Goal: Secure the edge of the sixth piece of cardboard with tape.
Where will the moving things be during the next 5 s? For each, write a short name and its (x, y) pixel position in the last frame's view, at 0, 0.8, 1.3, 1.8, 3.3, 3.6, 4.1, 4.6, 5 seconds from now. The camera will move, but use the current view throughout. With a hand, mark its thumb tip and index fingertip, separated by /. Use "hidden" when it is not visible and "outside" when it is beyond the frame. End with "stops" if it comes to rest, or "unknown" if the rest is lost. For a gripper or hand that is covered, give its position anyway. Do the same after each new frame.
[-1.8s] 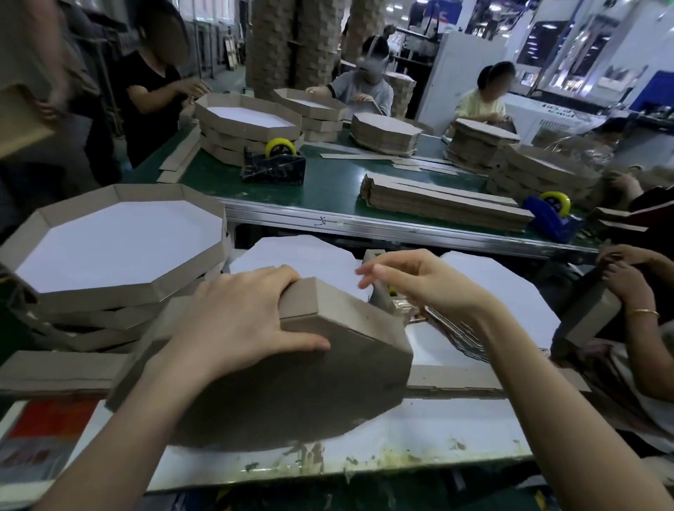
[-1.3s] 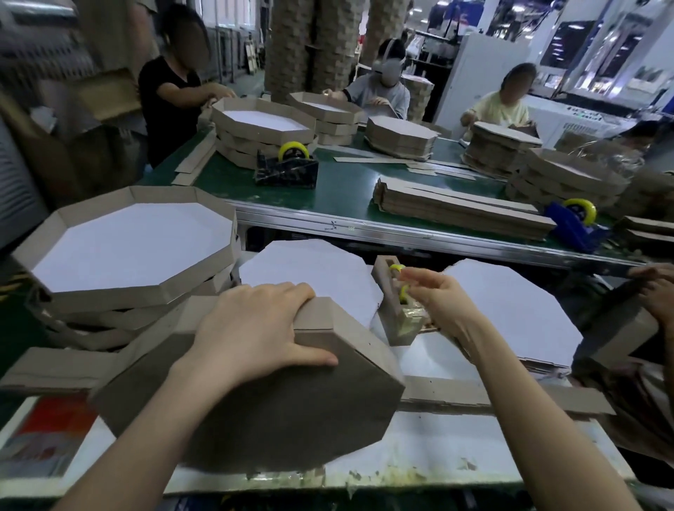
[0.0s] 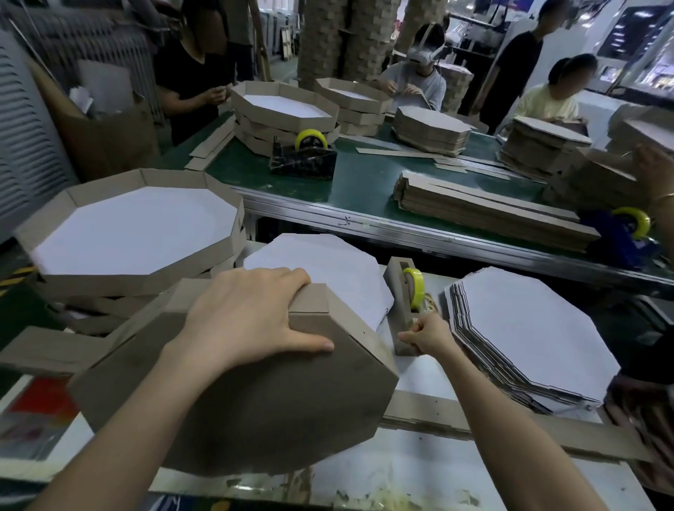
octagonal cardboard tray: (240, 377) (247, 367) (252, 362) (253, 364) (230, 396) (228, 400) (231, 399) (238, 396) (238, 391)
piece of clear tape: hidden hidden hidden (428, 320) (320, 292) (327, 297) (321, 298) (327, 308) (315, 301)
left hand: (339, 342)/(309, 291) (340, 331)/(310, 285) (342, 328)/(312, 282) (346, 334)/(317, 284) (317, 337)/(303, 275) (315, 339)/(297, 279) (310, 338)/(324, 298) (318, 344)/(320, 305) (312, 340)/(283, 311)
right hand: (401, 339)/(415, 339) (412, 302)/(415, 310) (419, 310)/(424, 315) (426, 314)/(432, 321) (321, 273)/(322, 290) (326, 289)/(330, 310) (325, 295)/(341, 317) (330, 303)/(358, 329) (316, 293)/(331, 316)

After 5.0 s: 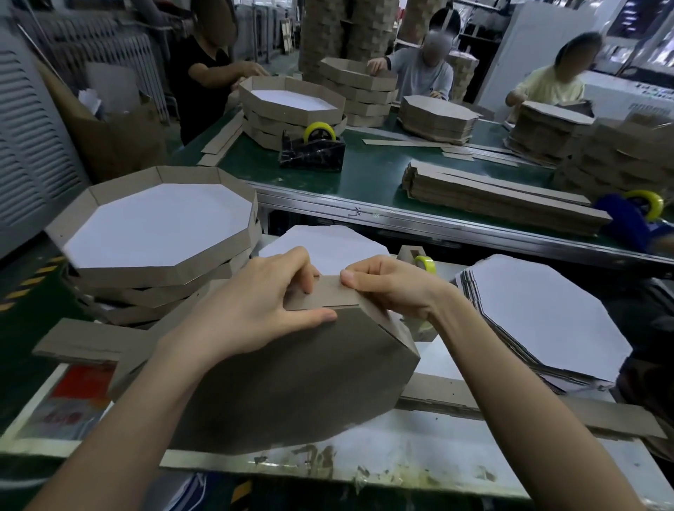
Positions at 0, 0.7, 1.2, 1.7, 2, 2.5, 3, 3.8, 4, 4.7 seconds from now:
octagonal cardboard tray: (271, 367) (286, 353) (293, 335) (288, 337) (288, 336) (283, 344) (266, 365) (256, 374) stops
piece of clear tape: (337, 284) (352, 277) (354, 263) (354, 264) (352, 264) (353, 267) (337, 276) hidden hidden hidden
piece of clear tape: hidden hidden hidden (443, 309) (443, 314) (439, 314) (372, 244) (325, 264) (330, 266) (345, 294)
left hand: (338, 317)/(310, 293) (350, 304)/(355, 280) (355, 287)/(354, 266) (352, 288)/(351, 271) (350, 289)/(348, 272) (351, 291)/(346, 272) (323, 242)/(330, 237) (318, 249)/(319, 288) (333, 252)/(324, 285) (352, 312)/(335, 260)
right hand: (337, 277)/(353, 297) (441, 296)/(443, 304) (431, 307)/(434, 308) (439, 314)/(439, 319) (442, 322)/(441, 329) (436, 327)/(432, 325) (375, 253)/(368, 238) (328, 262)/(326, 264) (335, 262)/(335, 271) (339, 278)/(366, 299)

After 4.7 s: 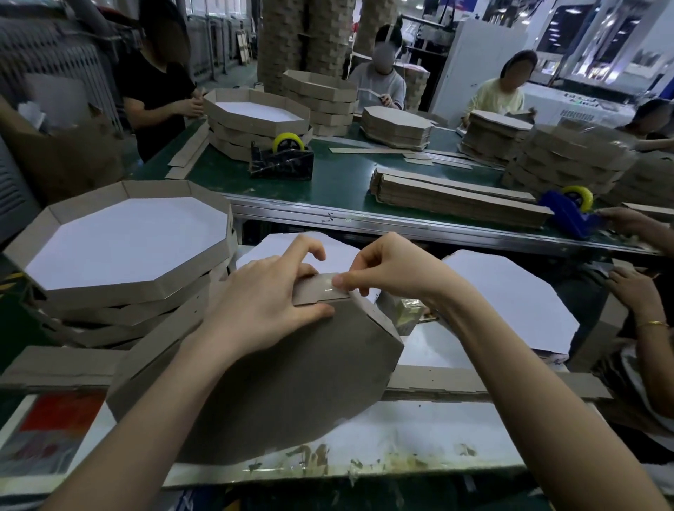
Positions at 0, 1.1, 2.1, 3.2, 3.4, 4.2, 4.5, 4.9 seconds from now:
octagonal cardboard tray: (261, 371) (261, 374) (271, 361) (293, 333) (294, 333) (275, 342) (265, 362) (249, 385)
piece of clear tape: (333, 291) (345, 300) (341, 279) (344, 272) (348, 274) (325, 272) (329, 291) hidden
piece of clear tape: hidden hidden hidden (414, 300) (415, 303) (408, 303) (361, 248) (311, 266)
left hand: (341, 307)/(322, 260) (334, 314)/(354, 296) (338, 293)/(361, 262) (346, 288)/(361, 260) (350, 288)/(363, 260) (301, 296)/(283, 247) (300, 320)/(282, 270) (297, 345)/(280, 275)
right hand: (326, 276)/(352, 294) (345, 296)/(386, 316) (378, 291)/(370, 289) (406, 289)/(412, 291) (411, 292)/(414, 298) (398, 306)/(394, 305) (365, 258)/(369, 232) (324, 265)/(324, 258)

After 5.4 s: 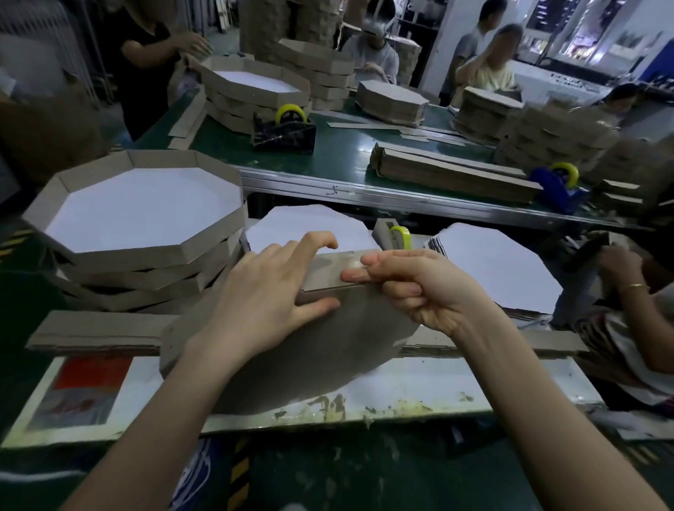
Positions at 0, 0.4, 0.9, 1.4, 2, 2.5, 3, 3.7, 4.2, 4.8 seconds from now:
octagonal cardboard tray: (293, 335) (289, 337) (289, 333) (292, 328) (298, 325) (301, 323) (301, 322) (298, 321) (294, 320) (290, 316)
left hand: (339, 302)/(329, 246) (337, 295)/(349, 251) (337, 287)/(347, 247) (330, 284)/(350, 256) (330, 279)/(344, 248) (331, 273)/(342, 252) (326, 269)/(347, 252) (361, 261)/(344, 253) (347, 272)/(331, 247) (320, 283)/(310, 212)
right hand: (370, 271)/(366, 267) (367, 285)/(365, 282) (367, 306)/(338, 293) (368, 304)/(340, 302) (355, 273)/(350, 241) (355, 276)/(349, 251) (351, 275)/(347, 263) (353, 277)/(361, 258) (338, 267)/(355, 258) (347, 299)/(350, 270)

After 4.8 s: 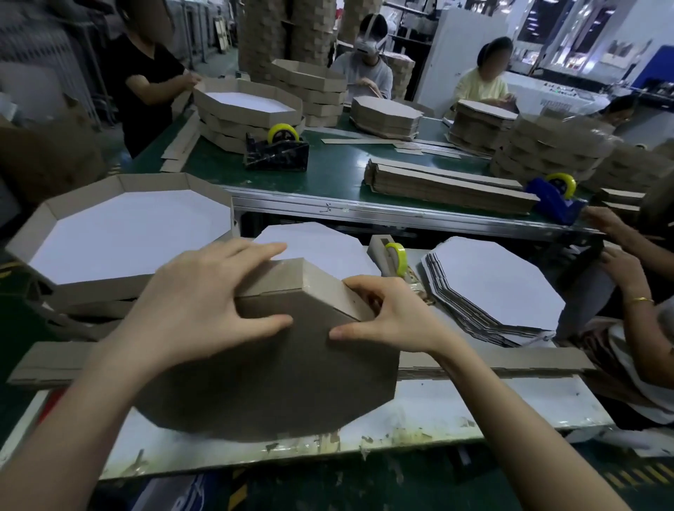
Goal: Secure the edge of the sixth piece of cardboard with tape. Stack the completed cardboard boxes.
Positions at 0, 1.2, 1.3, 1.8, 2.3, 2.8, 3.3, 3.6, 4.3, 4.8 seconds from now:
octagonal cardboard tray: (269, 353) (301, 355) (295, 353) (331, 296) (333, 229) (269, 216) (167, 188) (121, 157) (128, 208) (134, 213)
left hand: (297, 321)/(289, 242) (298, 335)/(291, 266) (268, 324)/(251, 263) (253, 269)/(213, 192) (255, 211)/(258, 215) (128, 209)/(138, 219) outside/(0, 174) (31, 185)/outside (110, 238)/(10, 226) (182, 239)/(188, 237)
right hand: (330, 332)/(335, 298) (337, 318)/(327, 263) (378, 294)/(367, 245) (378, 291)/(388, 234) (313, 283)/(342, 230) (427, 168)/(399, 196) (319, 203)/(310, 205) (263, 196)/(264, 185) (235, 197)/(233, 197) (231, 191)/(229, 195)

